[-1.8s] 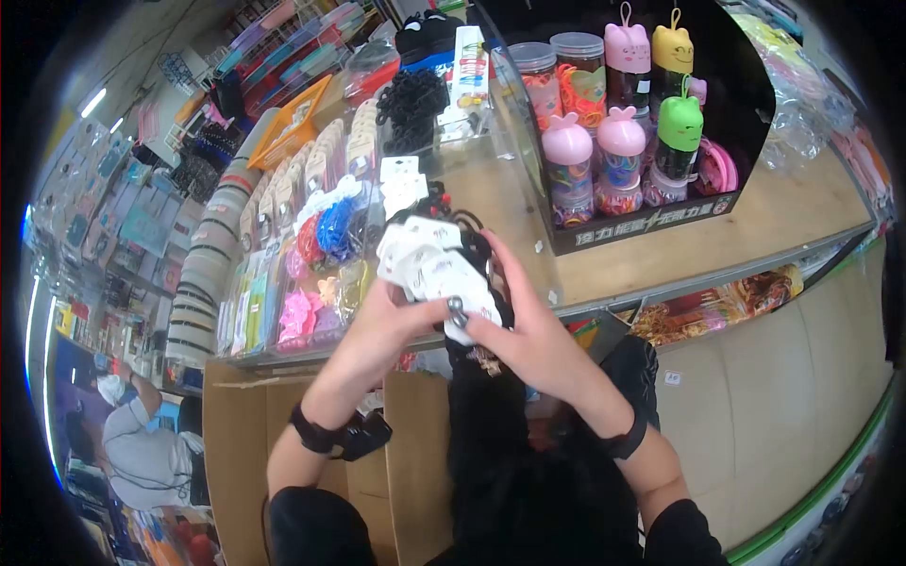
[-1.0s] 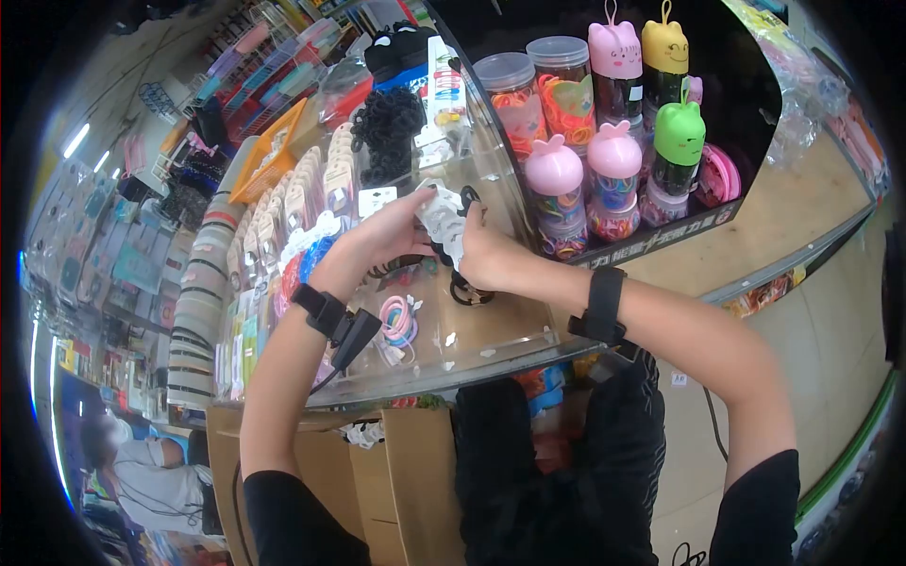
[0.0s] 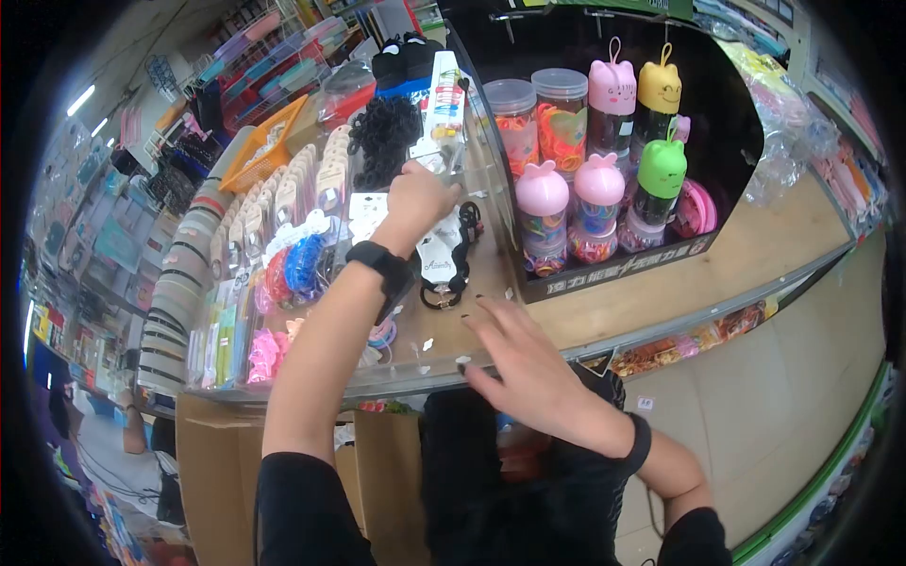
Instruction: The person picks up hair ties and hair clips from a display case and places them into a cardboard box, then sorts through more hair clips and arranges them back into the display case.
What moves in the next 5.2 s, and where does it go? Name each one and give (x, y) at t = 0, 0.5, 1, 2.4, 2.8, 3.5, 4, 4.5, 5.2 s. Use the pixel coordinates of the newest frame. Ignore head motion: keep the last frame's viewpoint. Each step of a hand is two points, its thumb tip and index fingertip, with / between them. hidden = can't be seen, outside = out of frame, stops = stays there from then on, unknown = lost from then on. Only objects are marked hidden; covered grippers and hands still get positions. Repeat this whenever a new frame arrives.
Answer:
bunch of black hair ties on white cards: (444, 255) (459, 256) (437, 249) (410, 227) (428, 233) (442, 251) (444, 255) (450, 261) (445, 253)
left hand: (458, 187)/(410, 176) (472, 212)/(422, 194) (443, 198)/(396, 180) (406, 267)/(408, 235) (439, 316)/(449, 274) (425, 233)/(436, 203) (447, 240)/(421, 218) (462, 228)/(432, 208) (417, 233)/(408, 219)
right hand: (475, 370)/(478, 323) (585, 335)/(584, 314) (587, 330)/(588, 313) (562, 335)/(559, 320) stops

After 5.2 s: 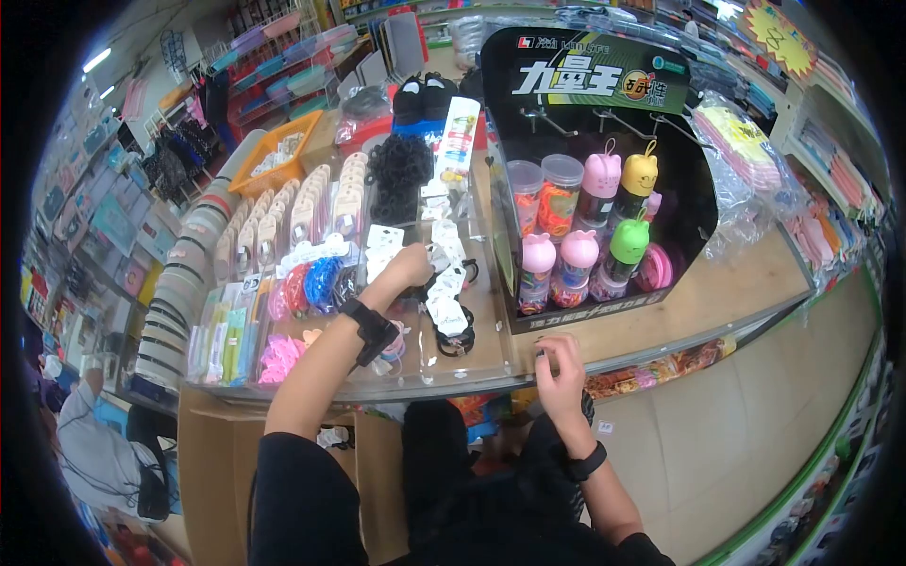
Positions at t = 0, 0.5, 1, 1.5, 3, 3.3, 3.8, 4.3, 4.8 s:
left hand: (429, 268)/(420, 255) (434, 293)/(432, 284) (421, 270)/(414, 262) (431, 261)/(433, 254) (446, 295)/(467, 269) (419, 251)/(434, 237) (362, 327)/(388, 308) (285, 426)/(299, 415) (287, 447)/(296, 440)
right hand: (540, 357)/(541, 348) (446, 351)/(450, 337) (448, 331)/(456, 324) (436, 341)/(450, 322) (526, 361)/(519, 350) (457, 367)/(465, 353) (433, 347)/(448, 341) (451, 223)/(459, 233) (440, 219)/(444, 231)

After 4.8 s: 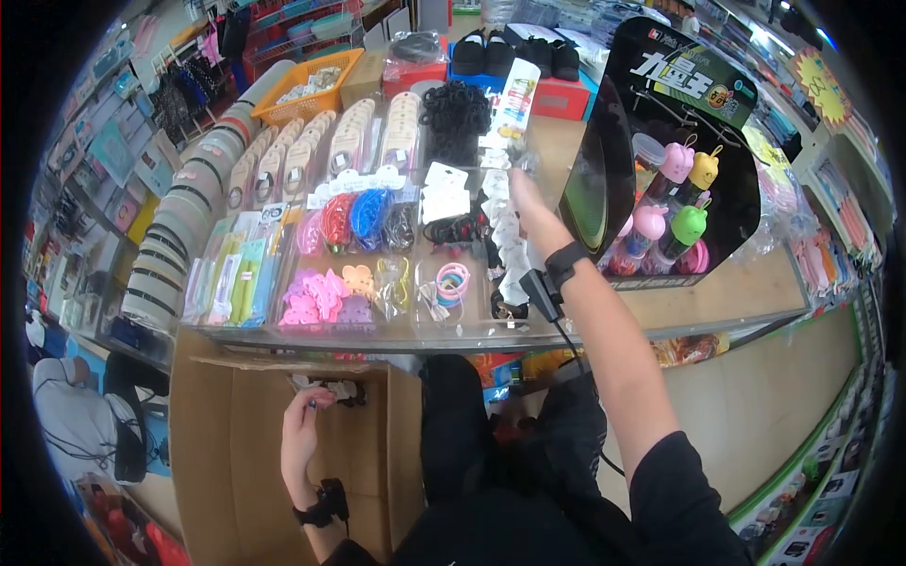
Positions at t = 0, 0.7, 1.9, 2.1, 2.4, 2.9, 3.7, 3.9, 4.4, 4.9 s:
bunch of carded black hair ties with charms: (333, 389) (333, 389) (336, 396) (335, 395) (344, 402) (345, 401) (313, 445) (312, 458) (442, 311) (506, 261)
left hand: (314, 403)/(326, 395) (339, 400)/(328, 399) (327, 391)/(306, 385) (314, 383)/(288, 383) (321, 386)/(319, 377) (327, 392)/(312, 388) (306, 448)/(304, 430) (314, 462)/(304, 427) (520, 312)/(500, 251) (562, 253)/(553, 207)
right hand: (512, 169)/(505, 183) (554, 406)/(535, 392) (511, 406)/(499, 399) (509, 408)/(497, 401) (505, 409)/(492, 404) (508, 412)/(494, 405) (459, 431)/(442, 416) (436, 459)/(419, 415) (562, 369)/(581, 310) (567, 307)/(590, 265)

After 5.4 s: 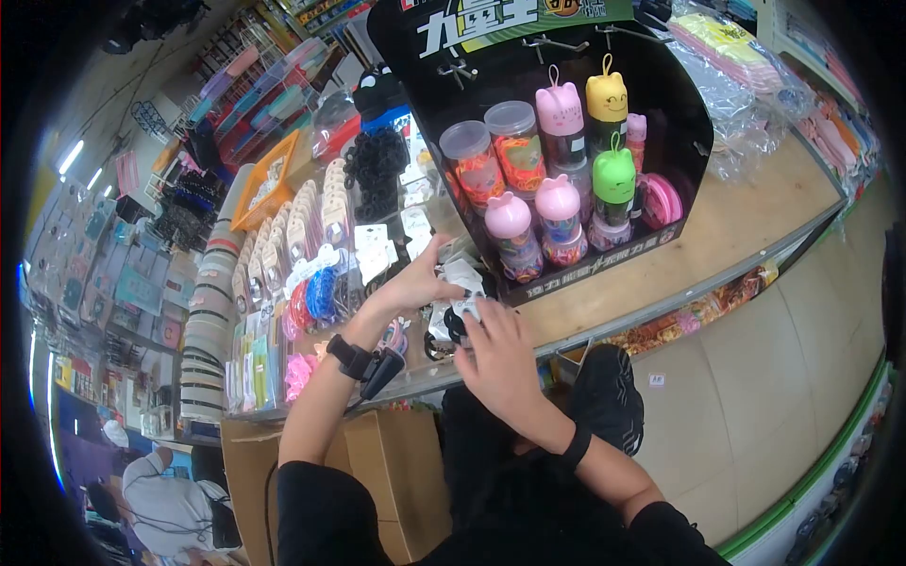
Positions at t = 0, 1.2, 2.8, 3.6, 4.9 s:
left hand: (461, 295)/(455, 243) (452, 221)/(442, 211) (444, 227)/(442, 229) (444, 250)/(457, 245) (447, 268)/(467, 246)
right hand: (461, 349)/(473, 314) (453, 367)/(465, 332) stops

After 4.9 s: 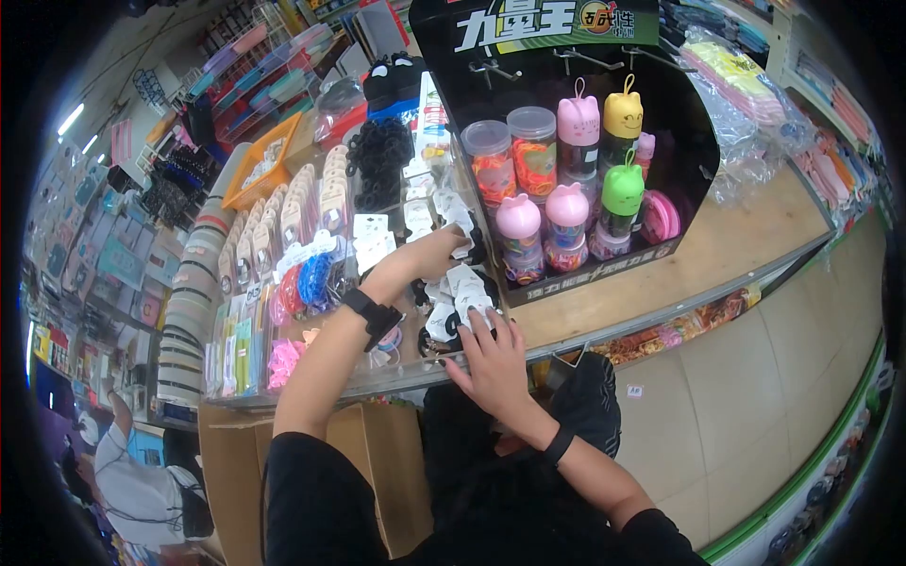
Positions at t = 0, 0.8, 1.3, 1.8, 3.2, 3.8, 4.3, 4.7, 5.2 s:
left hand: (448, 263)/(470, 244) (453, 225)/(453, 218) (460, 236)/(468, 230) (449, 245)/(450, 236) (444, 256)/(453, 254) (463, 240)/(469, 233) (469, 251)/(474, 240) (470, 256)/(471, 241) (463, 277)/(477, 268)

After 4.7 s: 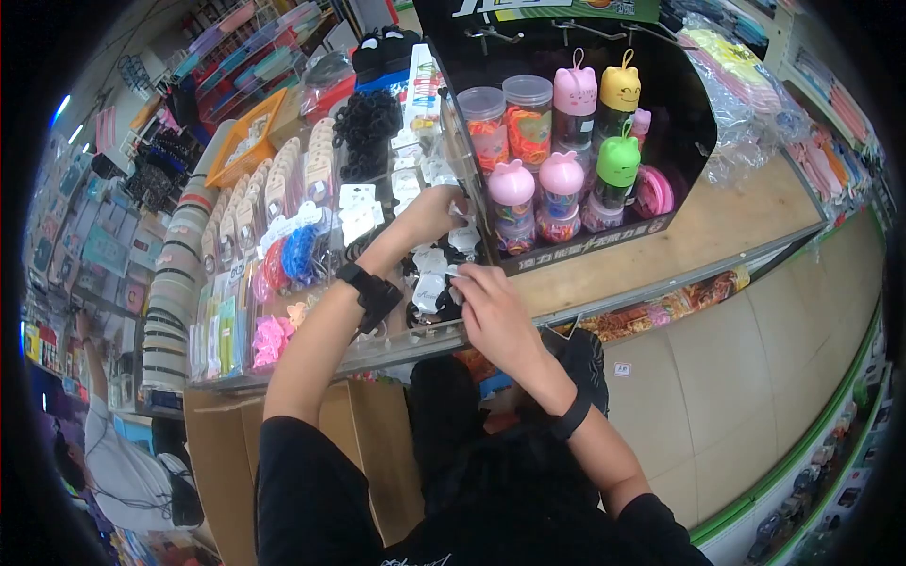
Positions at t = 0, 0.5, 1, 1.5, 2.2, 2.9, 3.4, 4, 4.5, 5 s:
bunch of black hair ties on white cards: (426, 258) (426, 258) (426, 258) (426, 258) (426, 258) (426, 258) (426, 258) (426, 258) (404, 263) (405, 245)
bunch of carded black hair ties with charms: (463, 243) (451, 247) (453, 243) (450, 245) (441, 230) (457, 254) (460, 246) (458, 249) (442, 241) (442, 241)
single white card with dark hair ties: hidden hidden hidden (468, 289) (456, 279) (524, 279) (527, 288) (529, 290) (504, 285) (456, 285)
left hand: (460, 226)/(461, 210) (454, 245)/(468, 236) (441, 231)/(458, 218) (450, 235)/(459, 222) (435, 264)/(456, 253) (449, 266)/(457, 253) (452, 256)/(458, 240) (457, 271)/(444, 255) (411, 268)/(422, 261) (422, 282)/(425, 268)
right hand: (467, 305)/(459, 281) (482, 282)/(467, 269) (488, 312)/(476, 299) (488, 280)/(476, 267) (467, 266)/(451, 245) (548, 266)/(546, 247) (550, 275)/(550, 254) (551, 278)/(548, 259) (524, 275)/(522, 260) (466, 275)/(455, 263)

